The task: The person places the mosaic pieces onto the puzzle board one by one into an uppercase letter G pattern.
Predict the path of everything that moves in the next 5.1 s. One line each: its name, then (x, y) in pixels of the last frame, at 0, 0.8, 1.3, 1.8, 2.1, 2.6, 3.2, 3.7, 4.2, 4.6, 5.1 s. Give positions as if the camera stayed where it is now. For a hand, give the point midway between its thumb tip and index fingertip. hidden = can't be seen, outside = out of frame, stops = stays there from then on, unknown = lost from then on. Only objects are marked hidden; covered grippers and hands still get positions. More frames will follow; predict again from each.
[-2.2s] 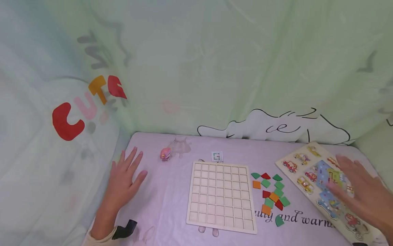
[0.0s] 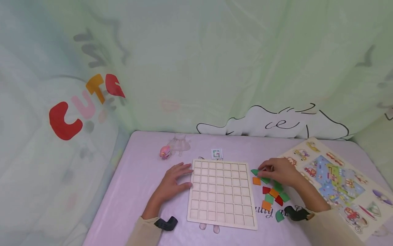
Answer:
green quarter-circle mosaic tile: (255, 172) (255, 172) (255, 172) (255, 172) (256, 172) (252, 168) (237, 170) (228, 172) stops
right hand: (266, 173) (264, 173) (266, 174) (267, 174) (267, 174) (262, 170) (247, 171) (239, 172) stops

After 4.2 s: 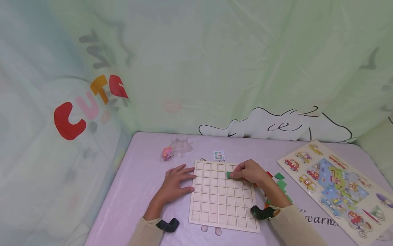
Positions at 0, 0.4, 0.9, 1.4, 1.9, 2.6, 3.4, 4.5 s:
right hand: (241, 175) (241, 176) (241, 176) (240, 176) (241, 177) (242, 175) (265, 178) (266, 184)

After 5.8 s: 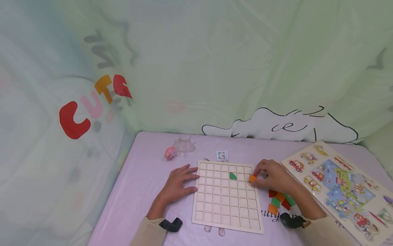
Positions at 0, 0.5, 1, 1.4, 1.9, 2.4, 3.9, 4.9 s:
orange square mosaic tile: (253, 178) (241, 176) (231, 175) (226, 175) stops
right hand: (260, 180) (249, 178) (239, 176) (235, 176) (234, 175) (234, 175) (236, 174) (272, 170)

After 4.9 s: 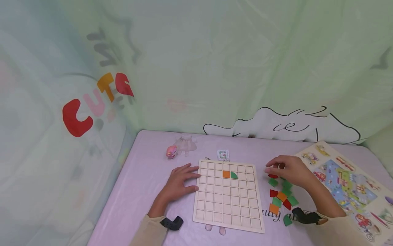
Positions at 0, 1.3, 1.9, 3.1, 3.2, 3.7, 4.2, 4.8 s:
green square mosaic tile: (273, 182) (272, 182) (272, 182) (265, 180) (263, 178) (252, 175) (238, 173) (225, 173)
right hand: (274, 169) (282, 183) (282, 184) (275, 180) (274, 179) (261, 173) (248, 171) (236, 171)

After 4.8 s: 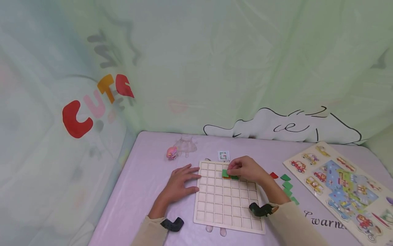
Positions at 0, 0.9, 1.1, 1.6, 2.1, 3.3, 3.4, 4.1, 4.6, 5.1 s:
right hand: (236, 171) (231, 172) (231, 172) (231, 173) (231, 173) (237, 171) (243, 170) (279, 172) (293, 175) (293, 176)

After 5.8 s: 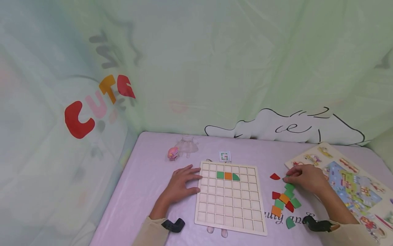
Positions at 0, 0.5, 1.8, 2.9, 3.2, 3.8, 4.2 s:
green quarter-circle mosaic tile: (286, 179) (286, 180) (253, 174) (221, 173) (217, 173) (214, 174) (212, 175)
right hand: (295, 178) (295, 178) (261, 171) (233, 170) (228, 170) (224, 171) (223, 172)

